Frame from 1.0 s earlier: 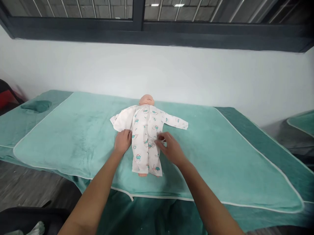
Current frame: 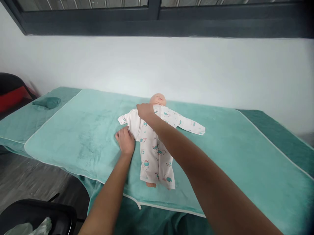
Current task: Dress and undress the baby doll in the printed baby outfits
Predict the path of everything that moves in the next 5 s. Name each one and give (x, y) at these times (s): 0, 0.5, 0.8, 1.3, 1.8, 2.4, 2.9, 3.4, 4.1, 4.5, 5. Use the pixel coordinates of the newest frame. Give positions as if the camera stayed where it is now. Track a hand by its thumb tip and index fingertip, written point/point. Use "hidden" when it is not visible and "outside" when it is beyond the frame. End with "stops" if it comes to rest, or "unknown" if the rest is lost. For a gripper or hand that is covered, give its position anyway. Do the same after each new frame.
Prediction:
left hand: (129, 132)/(129, 127) (150, 139)/(155, 137) (155, 135)/(160, 134) (158, 104)/(158, 104) (159, 103)/(159, 104) (160, 103)/(161, 104) (162, 102)/(159, 103) (163, 102)/(158, 99) (161, 107)/(158, 99) (162, 107)/(162, 101) (161, 104)/(163, 104)
right hand: (141, 112)/(139, 111) (164, 104)/(161, 106) (162, 110)/(167, 107) (164, 106)/(166, 108) (167, 108)/(165, 109) (167, 103)/(165, 104) (164, 103)/(163, 104) (161, 108)/(161, 105) (162, 107)/(162, 104) stops

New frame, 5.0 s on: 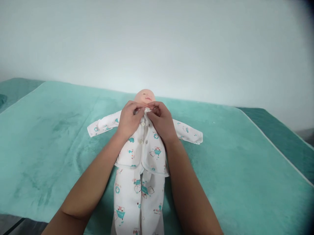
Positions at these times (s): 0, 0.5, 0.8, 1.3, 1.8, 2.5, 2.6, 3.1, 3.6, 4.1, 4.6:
left hand: (143, 108)/(146, 109) (142, 117)/(143, 124) (142, 126)/(141, 126) (143, 125)/(141, 126) (145, 126)/(144, 126) (146, 126)/(144, 122) (147, 127)/(145, 121) (141, 133)/(144, 120) (142, 132)/(140, 135) (138, 146)/(137, 144) (141, 148)/(139, 147)
right hand: (148, 114)/(148, 107) (144, 127)/(155, 131) (144, 136)/(153, 137) (150, 129)/(153, 134) (149, 128)/(148, 128) (144, 134)/(144, 129) (144, 134)/(144, 130) (140, 139)/(138, 128) (142, 137)/(152, 145) (143, 149)/(150, 154) (146, 148)/(155, 153)

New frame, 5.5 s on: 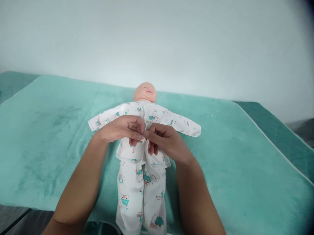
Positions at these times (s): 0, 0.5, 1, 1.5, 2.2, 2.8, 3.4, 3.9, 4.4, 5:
white printed baby pants: (141, 195) (141, 195) (141, 195) (141, 195) (141, 195) (141, 195) (141, 195) (141, 195) (141, 195) outside
left hand: (145, 139)/(141, 134) (146, 140)/(143, 132) (148, 138)/(143, 133) (144, 141)/(139, 133) (134, 108)/(136, 106) (126, 107)/(128, 104) (93, 123)/(94, 114) (88, 125)/(88, 113) (96, 180)/(100, 167) outside
right hand: (144, 131)/(150, 141) (145, 132)/(148, 141) (143, 142)/(145, 138) (143, 144)/(142, 136) (165, 116)/(162, 108) (165, 112)/(161, 108) (195, 129)/(197, 127) (202, 130)/(203, 125) outside/(161, 229) outside

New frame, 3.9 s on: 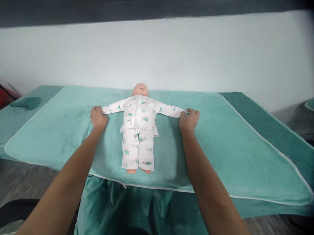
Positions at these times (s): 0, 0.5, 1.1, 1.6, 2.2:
left hand: (101, 115)/(101, 107) (109, 146)/(111, 138) (125, 174)/(125, 172) (125, 123)/(126, 120) (123, 128)/(127, 129)
right hand: (183, 113)/(185, 110) (147, 174)/(150, 168) (157, 182)/(154, 183) (153, 115)/(153, 123) (154, 121)/(150, 121)

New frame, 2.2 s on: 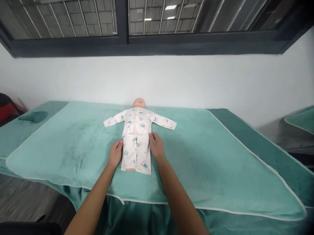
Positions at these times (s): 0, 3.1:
left hand: (123, 140)/(127, 142) (19, 218)/(10, 213)
right hand: (151, 135)/(148, 134) outside/(95, 186)

